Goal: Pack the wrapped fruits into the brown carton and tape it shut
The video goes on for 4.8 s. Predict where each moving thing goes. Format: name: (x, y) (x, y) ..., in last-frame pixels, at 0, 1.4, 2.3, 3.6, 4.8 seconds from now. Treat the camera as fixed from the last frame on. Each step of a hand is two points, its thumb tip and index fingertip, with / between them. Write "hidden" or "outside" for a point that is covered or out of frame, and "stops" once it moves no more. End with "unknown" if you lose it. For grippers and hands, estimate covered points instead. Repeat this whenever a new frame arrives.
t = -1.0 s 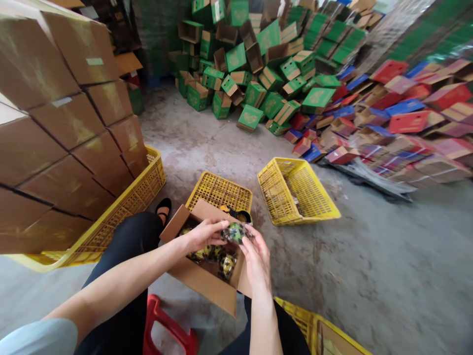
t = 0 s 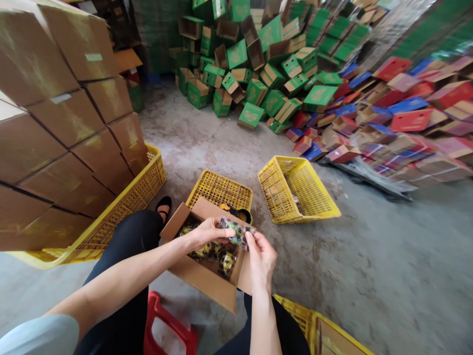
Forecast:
left hand: (236, 233)/(235, 229) (230, 222)/(226, 210) (233, 229)/(232, 211) (236, 243)/(235, 216) (234, 239)/(234, 208)

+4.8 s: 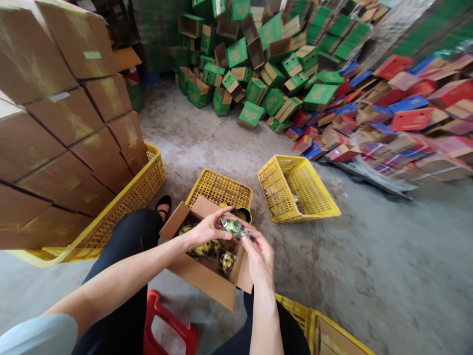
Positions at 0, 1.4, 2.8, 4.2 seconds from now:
left hand: (233, 238)/(234, 206) (232, 218)/(234, 212) (230, 221)/(230, 214) (231, 220)/(232, 220)
right hand: (244, 236)/(244, 230) (240, 235)/(243, 226) (248, 237)/(249, 229) (245, 238)/(246, 240)

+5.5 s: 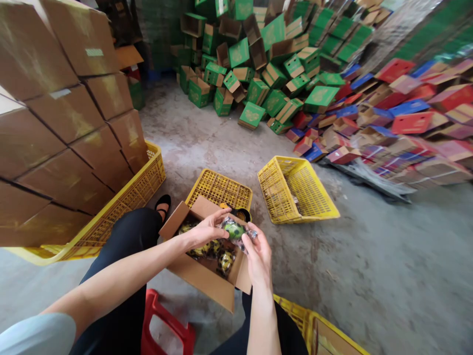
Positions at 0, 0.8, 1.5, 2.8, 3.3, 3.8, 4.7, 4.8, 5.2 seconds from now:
green fruit in dotted wrapper: (235, 230) (238, 230) (234, 230) (238, 245) (238, 246) (238, 248) hidden hidden hidden
yellow fruit in dotted wrapper: hidden hidden hidden hidden hidden hidden (225, 226) (226, 224) (227, 236)
left hand: (231, 236)/(234, 208) (234, 234)/(233, 216) (229, 217)/(229, 218) (219, 244)/(223, 247) (220, 251)/(224, 241) unknown
right hand: (244, 234)/(249, 223) (243, 234)/(249, 222) (243, 233)/(245, 222) (238, 243)/(237, 236) (241, 246)/(238, 237) (241, 249)/(238, 239) (225, 251)/(228, 241) (226, 249)/(227, 238) (245, 232)/(240, 231)

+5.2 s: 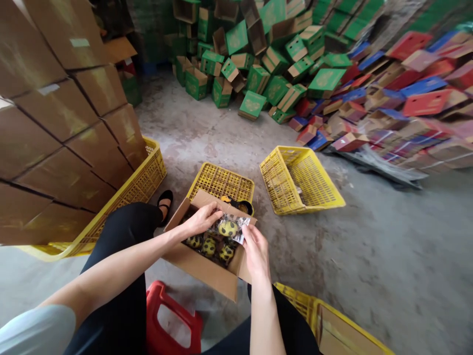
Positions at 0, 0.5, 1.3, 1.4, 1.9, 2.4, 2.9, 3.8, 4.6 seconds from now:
yellow fruit in dotted wrapper: (229, 228) (232, 227) (236, 225) (235, 225) (233, 223) (229, 218) (238, 220) (238, 222) (236, 229)
left hand: (225, 211)/(221, 214) (229, 211)/(224, 209) (234, 219)/(234, 219) (234, 220)/(234, 221) (231, 211)/(230, 217) (227, 206)/(225, 210) (229, 203)/(232, 223) (235, 220)/(235, 213) (235, 221)/(237, 212)

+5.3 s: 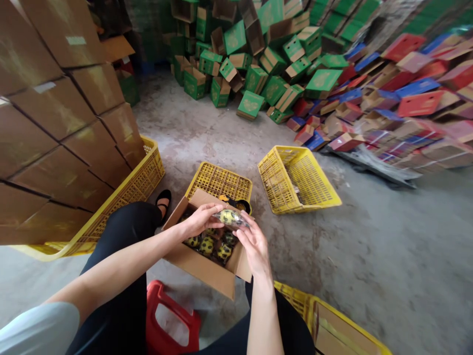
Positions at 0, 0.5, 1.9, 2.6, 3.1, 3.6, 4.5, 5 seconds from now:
yellow fruit in dotted wrapper: (231, 218) (234, 223) (229, 220) (235, 224) (232, 240) (227, 248) (224, 252) (224, 252)
yellow fruit in dotted wrapper: (213, 234) (213, 234) (213, 234) (213, 234) hidden hidden (219, 228) (227, 228)
left hand: (226, 206)/(226, 209) (230, 214)/(234, 211) (227, 207)/(227, 205) (224, 204)/(222, 206) (210, 254)/(217, 261) (208, 254)/(211, 256) (222, 220)/(219, 220) (228, 211)/(231, 214)
right hand: (240, 228)/(242, 215) (247, 222)/(245, 221) (235, 227)/(237, 216) (246, 223)/(245, 220) (236, 243)/(236, 244) (222, 256)/(234, 267) (230, 239)/(233, 252) (237, 224)/(236, 224)

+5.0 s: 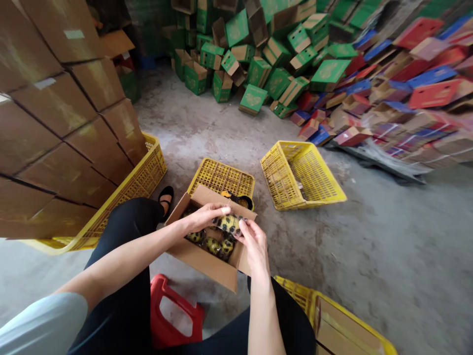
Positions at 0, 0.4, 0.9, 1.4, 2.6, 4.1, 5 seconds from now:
yellow fruit in dotted wrapper: (229, 224) (229, 222) (228, 221) (232, 220) (238, 217) (235, 212) (235, 214)
left hand: (230, 207)/(233, 210) (229, 206)/(231, 210) (226, 202)/(228, 209) (228, 203)/(225, 209) (233, 220)/(235, 205) (227, 200)/(228, 212) (229, 206)/(229, 198)
right hand: (239, 219)/(238, 220) (240, 219)/(239, 218) (242, 218)/(242, 220) (247, 219)/(249, 222) (255, 219)/(257, 217) (244, 220)/(246, 211) (248, 218)/(250, 209)

